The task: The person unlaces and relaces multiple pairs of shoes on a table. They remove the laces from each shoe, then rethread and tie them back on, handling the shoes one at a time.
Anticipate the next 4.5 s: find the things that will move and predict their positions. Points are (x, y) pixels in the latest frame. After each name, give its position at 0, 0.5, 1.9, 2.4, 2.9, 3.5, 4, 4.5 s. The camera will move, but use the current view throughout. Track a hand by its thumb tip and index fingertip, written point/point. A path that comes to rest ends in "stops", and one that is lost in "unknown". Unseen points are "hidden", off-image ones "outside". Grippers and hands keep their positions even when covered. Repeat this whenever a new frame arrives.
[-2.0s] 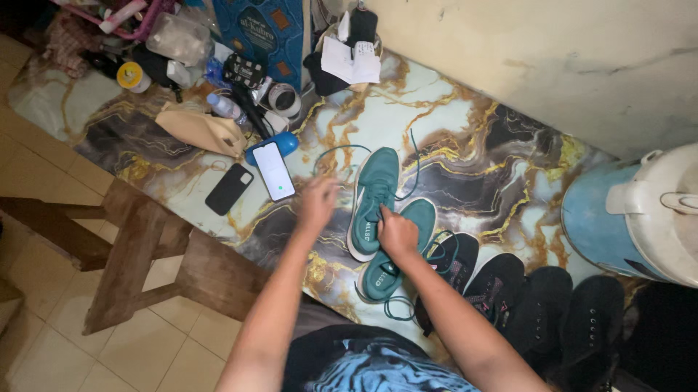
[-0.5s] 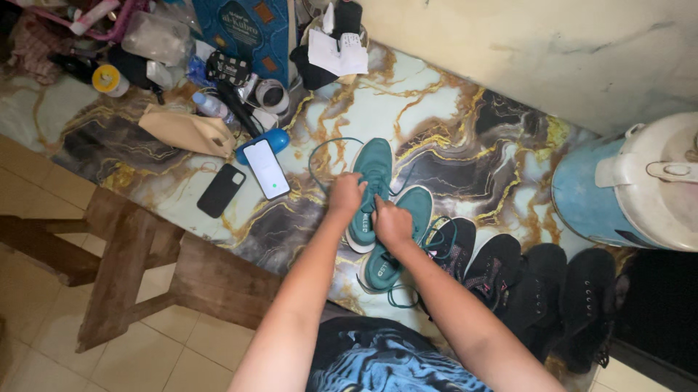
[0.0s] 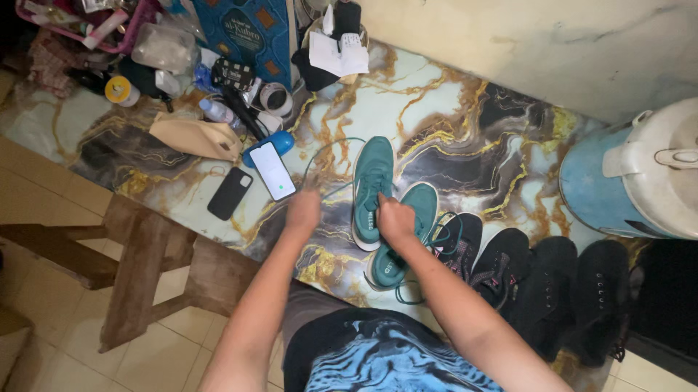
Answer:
teal sneaker with white sole: (372, 191) (373, 193) (381, 202) (388, 198) (374, 191) (341, 173) stops
teal sneaker with white sole: (405, 236) (405, 236) (405, 236) (405, 236) (408, 238) (381, 218) stops
teal shoelace: (327, 171) (311, 188) (382, 273) (406, 294) (422, 268) (415, 257) (418, 279) (418, 279)
left hand: (313, 198)/(313, 201) (255, 216)/(255, 216) (411, 303)/(412, 287) (385, 259)/(392, 237) (388, 260)/(386, 226) (360, 233)/(361, 206) (450, 294)/(468, 272) (553, 358)/(571, 333)
right hand: (382, 208)/(380, 194) (381, 210)/(381, 195) (410, 261)/(395, 251) (432, 280)/(433, 268) (400, 282)/(418, 259) (388, 251)/(394, 229) (474, 296)/(472, 273) (626, 343)/(636, 330)

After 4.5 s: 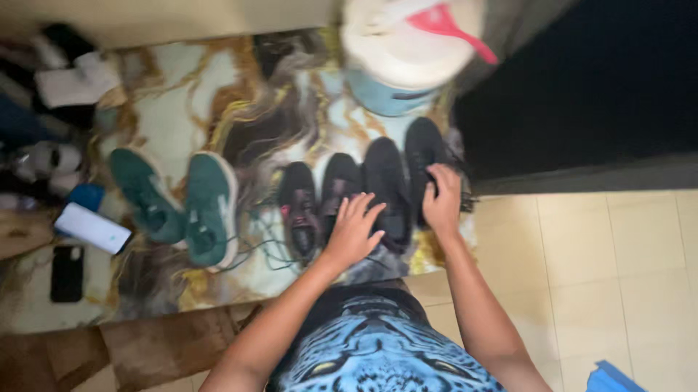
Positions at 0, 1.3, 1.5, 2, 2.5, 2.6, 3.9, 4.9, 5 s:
plain black sneaker: (387, 193) (384, 193) (382, 196) (404, 183) (348, 200) (332, 195) (222, 96) (232, 106) (232, 106)
plain black sneaker: (429, 169) (429, 169) (424, 179) (456, 161) (441, 164) (439, 161) (258, 82) (267, 88) (267, 89)
black shoelace: (466, 196) (451, 200) (440, 197) (486, 183) (473, 181) (469, 175) (285, 91) (265, 53) (264, 53)
black shoelace: hidden hidden hidden hidden hidden hidden (300, 107) (279, 80) (278, 79)
left hand: (381, 236)/(380, 207) (423, 214)/(402, 215) (420, 212)/(401, 212) (445, 206)/(426, 204) (330, 175)/(342, 178) (315, 172)/(329, 173) (243, 123)/(225, 98) (267, 132)/(267, 117) (268, 137)/(268, 122)
right hand: (431, 186)/(429, 172) (452, 203)/(450, 195) (431, 203)/(442, 191) (486, 192)/(483, 185) (467, 193)/(463, 189) (461, 192)/(458, 187) (294, 102)/(289, 91) (307, 68)/(301, 55) (304, 71)/(300, 60)

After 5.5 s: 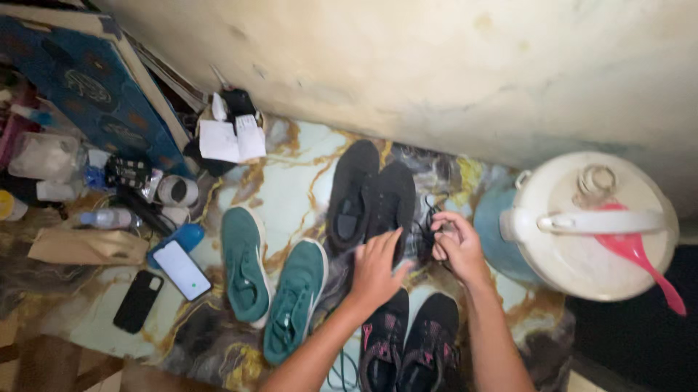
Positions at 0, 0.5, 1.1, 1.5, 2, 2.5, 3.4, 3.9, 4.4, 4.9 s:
black shoelace: (433, 225) (413, 206) (395, 234) (429, 268) (450, 267) (461, 252) (420, 249) (421, 251) (429, 229) (433, 223)
black shoelace: (429, 237) (433, 244) (419, 233) (426, 239) (453, 270) (442, 264) stops
left hand: (408, 267)/(398, 232) (351, 178)/(360, 172) (323, 180)/(334, 181) (433, 307)/(451, 317) (420, 271)/(436, 267) (445, 235)/(449, 214) (403, 209)/(402, 201) (400, 215)/(400, 204) (399, 214)/(398, 196) (393, 199)/(398, 188)
right hand: (437, 236)/(436, 222) (434, 199)/(433, 191) (448, 258)/(447, 251) (417, 233)/(416, 232) (471, 270)/(471, 269) (495, 274)/(498, 258) (417, 206)/(411, 208) (412, 211)/(411, 207) (411, 212)/(406, 203) (404, 214)/(406, 201)

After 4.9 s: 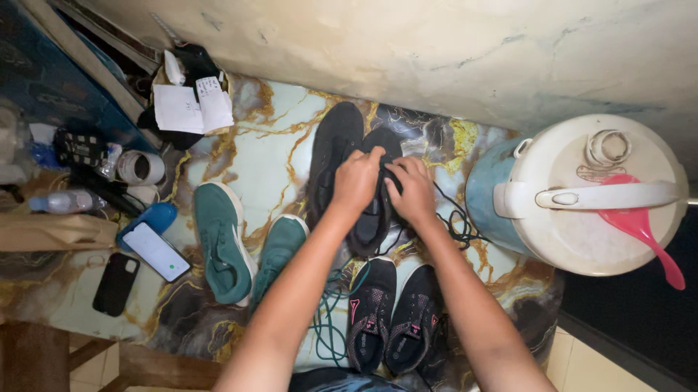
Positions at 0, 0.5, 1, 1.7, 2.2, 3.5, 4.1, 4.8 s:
plain black sneaker: (374, 191) (375, 190) (376, 189) (376, 188) (373, 192) (385, 182) (395, 174) (391, 177)
black shoelace: (420, 191) (421, 190) (421, 189) (368, 163) (364, 173) (386, 225) (370, 242) (395, 282)
left hand: (375, 166)/(379, 154) (372, 177)/(361, 164) (366, 172)/(364, 164) (315, 139)/(321, 142) (257, 144)/(266, 145) (354, 271)/(341, 274) (301, 253)/(303, 248) (375, 324)/(375, 317)
right hand: (388, 182)/(389, 168) (376, 173)/(378, 172) (373, 169)/(375, 169) (379, 177)/(399, 164) (418, 184)/(418, 176) (392, 215)/(395, 217) (396, 209)/(406, 209) (414, 300)/(404, 308)

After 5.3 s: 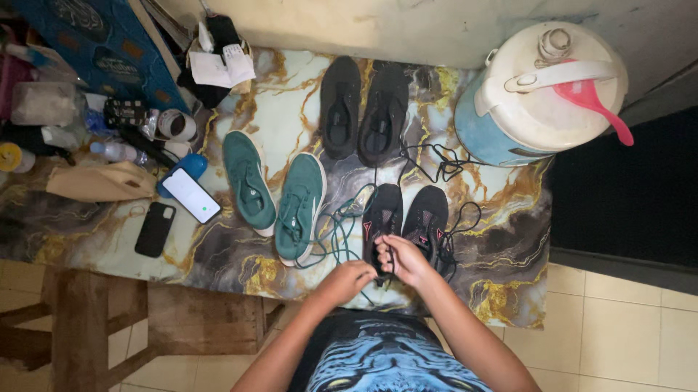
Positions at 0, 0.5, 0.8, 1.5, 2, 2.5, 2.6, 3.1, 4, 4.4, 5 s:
black shoelace: (384, 207) (369, 211) (367, 199) (381, 131) (380, 124) (377, 127) (375, 129) (374, 129) (361, 213) (372, 227) (384, 224)
left hand: (372, 278)/(373, 276) (348, 259)/(346, 237) (324, 220)/(332, 220) (385, 113)/(367, 103) (375, 105)/(361, 107) (366, 113)/(354, 113) (363, 119)/(351, 121) (355, 130)/(341, 134) (347, 269)/(356, 269) (363, 281)/(371, 276) (385, 287)/(382, 275)
right hand: (386, 236)/(379, 242) (379, 251)/(371, 257) (399, 232)/(391, 235) (384, 142)/(396, 153) (384, 141)/(396, 149) (388, 146)/(395, 146) (389, 145)/(396, 147) (390, 143)/(396, 149) (365, 268)/(361, 278) (382, 279)/(375, 282) (394, 285)/(388, 281)

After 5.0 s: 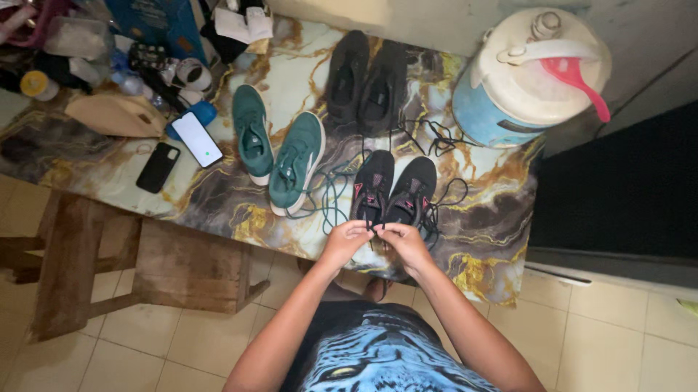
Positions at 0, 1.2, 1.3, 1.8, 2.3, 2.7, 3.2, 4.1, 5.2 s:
plain black sneaker: (383, 88) (383, 88) (380, 87) (380, 87) (380, 85) (380, 86) (376, 70) (365, 70) (365, 70)
black shoelace: (376, 174) (385, 89) (379, 83) (374, 83) (374, 82) (374, 84) (375, 73) (327, 149) (328, 118)
left hand: (370, 236)/(369, 226) (377, 83)/(374, 81) (371, 84)/(372, 83) (363, 84)/(368, 83) (365, 85)/(369, 88) (367, 86)/(369, 90) (364, 65)/(365, 66) (293, 214)/(292, 212) (297, 128)/(304, 128)
right hand: (379, 233)/(374, 230) (397, 81)/(391, 76) (386, 80)/(384, 78) (377, 80)/(378, 80) (377, 77)/(378, 74) (376, 83)/(375, 75) (382, 73)/(386, 65) (304, 183)/(291, 181) (311, 145)/(310, 139)

